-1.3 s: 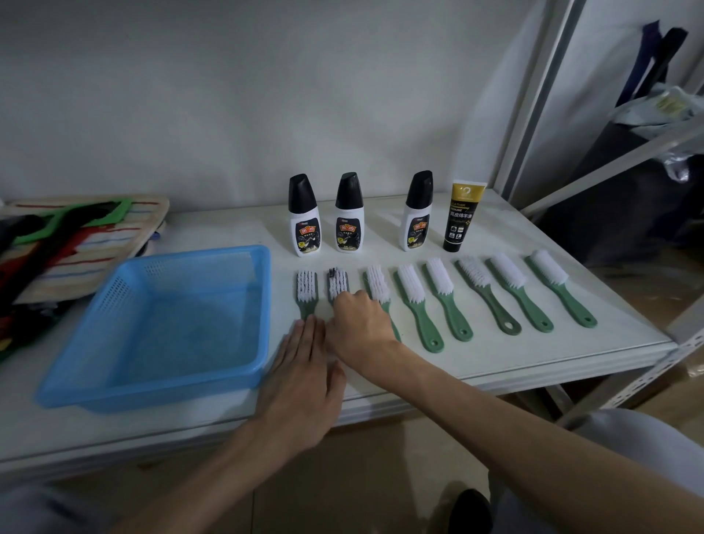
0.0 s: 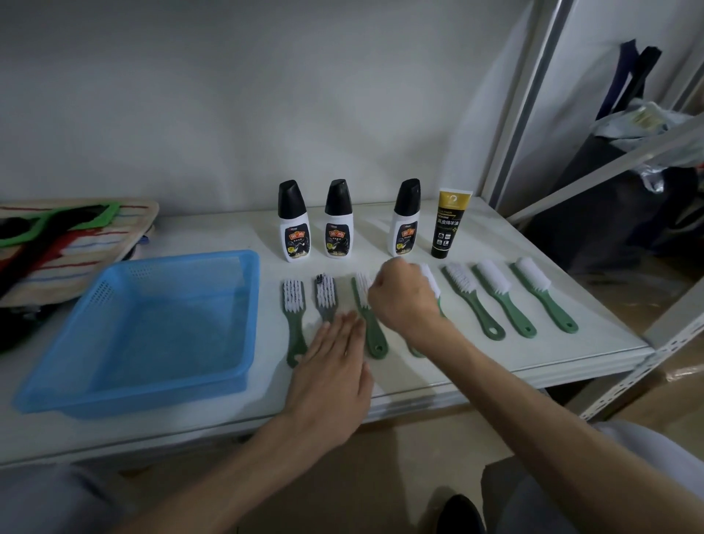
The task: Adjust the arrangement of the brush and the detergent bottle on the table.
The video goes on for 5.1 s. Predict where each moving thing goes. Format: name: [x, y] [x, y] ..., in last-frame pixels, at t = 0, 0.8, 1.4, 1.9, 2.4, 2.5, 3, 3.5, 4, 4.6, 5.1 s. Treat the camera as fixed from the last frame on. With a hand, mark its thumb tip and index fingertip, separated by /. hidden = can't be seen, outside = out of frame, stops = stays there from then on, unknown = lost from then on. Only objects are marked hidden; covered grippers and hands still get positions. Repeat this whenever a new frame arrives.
white bottle with black cap: [338, 220] [338, 220] [338, 220] [338, 220] [338, 220] [338, 220] [338, 220] [338, 220] [338, 217] [346, 225] [348, 231]
left hand: [370, 353]/[362, 308] [391, 343]/[391, 306] [390, 345]/[390, 307] [389, 344]/[390, 305] [389, 345]/[389, 306] [389, 345]/[389, 306] [387, 353]/[387, 312] [288, 192]/[289, 174] [307, 216]/[287, 210] [305, 228]/[298, 212] [307, 207]/[276, 166]
right hand: [383, 285]/[383, 286] [413, 307]/[415, 303] [440, 307]/[439, 303] [453, 282]/[465, 276] [496, 294]/[516, 277] [499, 290]/[518, 277] [505, 294]/[518, 275] [397, 239]/[395, 239] [335, 234]/[343, 227] [348, 238]/[350, 232] [438, 157]/[428, 164]

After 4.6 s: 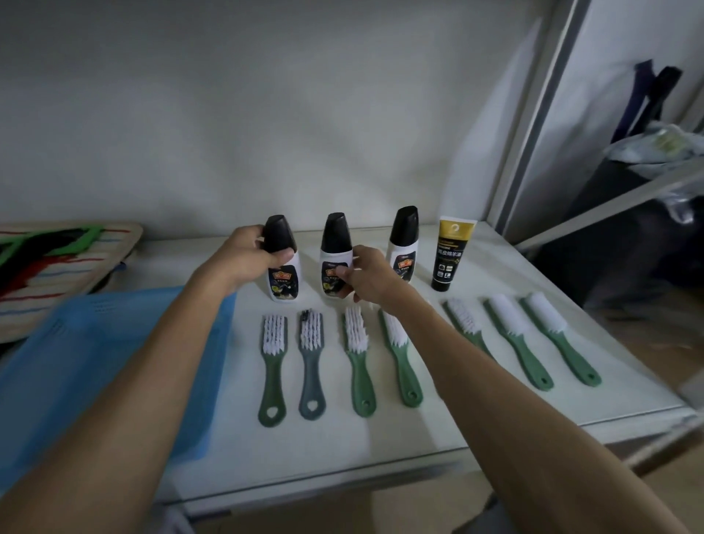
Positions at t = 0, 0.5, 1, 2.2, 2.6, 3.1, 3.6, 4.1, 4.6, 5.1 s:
white bottle with black cap: [282, 260] [285, 260] [285, 260] [285, 260] [285, 260] [288, 256] [305, 253] [314, 250] [310, 256] [310, 256]
white bottle with black cap: [336, 257] [337, 262] [337, 262] [337, 262] [337, 252] [341, 247] [374, 247] [382, 247] [381, 256] [381, 256]
white bottle with black cap: [403, 244] [403, 244] [407, 250] [440, 252] stops
black and yellow tube: [450, 254] [450, 254] [450, 248] [499, 248] [492, 253] stops
blue plastic basket: [93, 383] [93, 383] [93, 383] [93, 383] [93, 383] [93, 383] [93, 383] [93, 383] [93, 383] [80, 391]
left hand: [290, 259]/[284, 241] [289, 239]/[258, 193] [425, 232]/[405, 201] [404, 227]/[390, 199] [290, 267]/[248, 225] [307, 260]/[280, 258] [324, 256]/[294, 256] [332, 255]/[306, 256] [268, 263]/[251, 257] [228, 317]/[209, 334]
right hand: [339, 270]/[342, 263] [436, 185]/[425, 193] [422, 262]/[452, 249] [493, 267]/[512, 252] [321, 280]/[348, 256] [325, 269]/[351, 253] [359, 270]/[381, 256] [369, 278]/[391, 261] [331, 288]/[345, 274] [202, 412]/[214, 407]

